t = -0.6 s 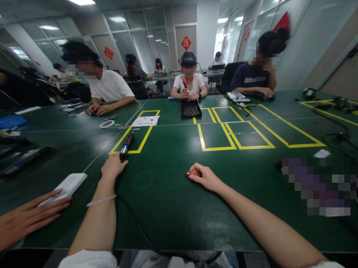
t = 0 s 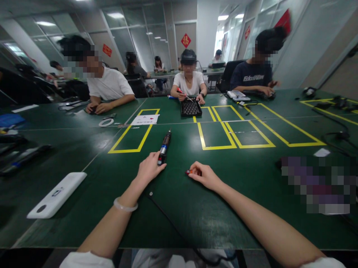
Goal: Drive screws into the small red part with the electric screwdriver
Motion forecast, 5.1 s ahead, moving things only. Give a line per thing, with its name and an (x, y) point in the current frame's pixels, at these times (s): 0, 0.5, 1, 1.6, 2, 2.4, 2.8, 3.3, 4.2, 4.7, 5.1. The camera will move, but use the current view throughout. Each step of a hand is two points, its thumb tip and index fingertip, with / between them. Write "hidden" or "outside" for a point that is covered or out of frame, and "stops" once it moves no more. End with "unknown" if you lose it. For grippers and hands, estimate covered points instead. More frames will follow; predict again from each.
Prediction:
black and blue corded electric screwdriver: (164, 149) (192, 158) (192, 157) (184, 154) (143, 146) (122, 146) stops
small red part: (188, 172) (190, 172) (189, 173) hidden hidden hidden hidden (170, 161) (189, 175) (188, 171) (189, 172)
left hand: (165, 164)/(161, 153) (188, 177)/(189, 161) (189, 177)/(189, 160) (180, 169)/(180, 155) (143, 157)/(139, 148) (124, 157)/(118, 151) (121, 156)/(116, 158) (169, 162)/(173, 157) (189, 179)/(191, 175) (183, 170)/(184, 169) (126, 156)/(116, 152)
right hand: (189, 175)/(191, 173) (190, 176)/(193, 174) (191, 174)/(192, 176) (191, 176)/(190, 175) (191, 177)/(191, 176) (190, 176)/(190, 176) (191, 176)/(191, 176) (190, 178)/(187, 173) (190, 173)/(194, 181) (190, 175)/(191, 173) (191, 174)/(192, 172)

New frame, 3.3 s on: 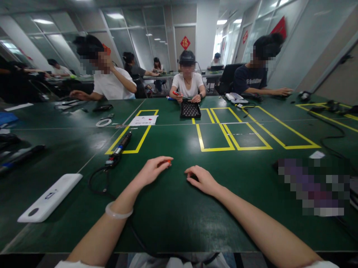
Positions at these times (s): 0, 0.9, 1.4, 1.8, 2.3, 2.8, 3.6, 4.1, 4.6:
black and blue corded electric screwdriver: (120, 148) (120, 148) (120, 148) (121, 148) (124, 148) (163, 150) (191, 160) (189, 158) (143, 149)
small red part: (169, 162) (187, 177) (187, 173) (188, 173) (187, 173) (187, 173) (188, 174) (183, 172) (164, 164)
left hand: (168, 163)/(171, 159) (188, 181)/(190, 177) (182, 172)/(182, 170) (124, 158)/(114, 153) (129, 159)/(121, 156) (164, 165)/(159, 155) (188, 180)/(188, 164) (185, 174)/(184, 160) (142, 160)/(138, 151)
right hand: (188, 179)/(186, 175) (188, 175)/(193, 183) (189, 177)/(190, 175) (189, 176)/(190, 174) (189, 177)/(189, 174) (189, 176)/(189, 174) (189, 177)/(190, 177) (191, 174)/(188, 170) (192, 174)/(190, 175)

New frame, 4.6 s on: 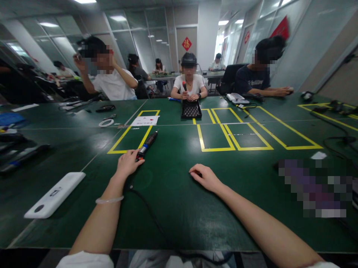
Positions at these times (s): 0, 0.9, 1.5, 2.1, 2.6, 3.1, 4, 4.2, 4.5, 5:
black and blue corded electric screwdriver: (144, 148) (124, 148) (124, 148) (124, 148) (124, 148) (124, 148) (168, 152) (183, 156) (189, 158) (190, 158)
small red part: (165, 163) (136, 150) (188, 178) (188, 176) (187, 173) (187, 174) (186, 173) (186, 172) stops
left hand: (143, 159)/(140, 150) (140, 154)/(138, 153) (186, 180)/(191, 169) (188, 179)/(189, 175) (168, 161)/(168, 156) (124, 161)/(119, 154) (166, 168)/(164, 156) (179, 175)/(179, 160) (183, 179)/(185, 163) (183, 178)/(184, 163)
right hand: (192, 174)/(190, 175) (191, 175)/(189, 176) (187, 181)/(187, 179) (188, 175)/(190, 180) (188, 177)/(189, 175) (188, 177)/(188, 175) (188, 176)/(188, 174) (189, 175)/(189, 173) stops

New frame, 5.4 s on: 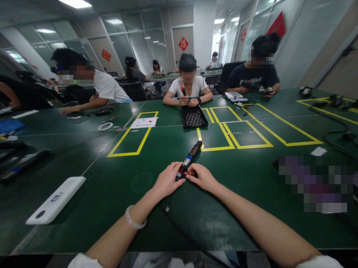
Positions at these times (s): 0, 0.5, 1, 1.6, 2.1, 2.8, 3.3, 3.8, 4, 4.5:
black and blue corded electric screwdriver: (189, 159) (191, 160) (186, 158) (132, 148) (120, 149) (121, 150) stops
small red part: (187, 173) (186, 175) hidden hidden hidden (178, 170) (188, 173) stops
left hand: (184, 179)/(185, 164) (188, 179)/(186, 164) (180, 173)/(178, 160) (131, 159)/(125, 155) (122, 160)/(116, 159) (182, 171)/(186, 164) (189, 178)/(190, 172) (176, 167)/(177, 164) (139, 156)/(131, 148) (129, 161)/(121, 158)

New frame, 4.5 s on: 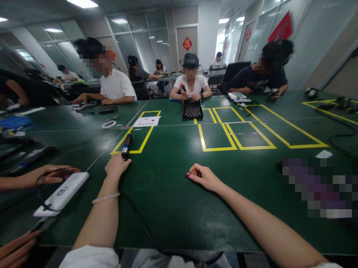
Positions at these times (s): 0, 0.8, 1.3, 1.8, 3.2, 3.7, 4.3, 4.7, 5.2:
black and blue corded electric screwdriver: (126, 148) (185, 157) (190, 158) (189, 158) (132, 147) stops
left hand: (131, 159)/(124, 155) (185, 175)/(183, 161) (188, 179)/(188, 163) (189, 174)/(187, 160) (131, 154)/(127, 154) (185, 175)/(190, 165) (190, 179)/(191, 174) (188, 175)/(189, 174) (138, 152)/(130, 147)

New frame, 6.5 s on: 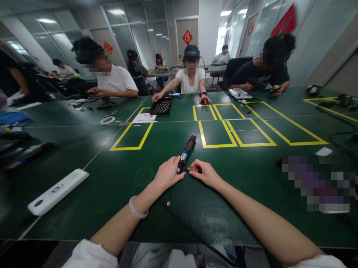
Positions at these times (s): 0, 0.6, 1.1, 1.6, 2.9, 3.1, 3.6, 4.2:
black and blue corded electric screwdriver: (185, 154) (190, 157) (189, 155) (147, 142) (126, 143) stops
left hand: (184, 173)/(182, 158) (187, 177)/(188, 160) (186, 171)/(186, 156) (147, 153)/(142, 146) (185, 172)/(190, 162) (188, 177)/(194, 163) (188, 175)/(192, 168) (189, 173)/(191, 170)
right hand: (190, 173)/(192, 171) (189, 175)/(190, 173) (192, 172)/(190, 171) (193, 172)/(191, 173) (190, 178)/(187, 171) (189, 179)/(188, 177) (190, 175)/(191, 173) (191, 171)/(192, 173)

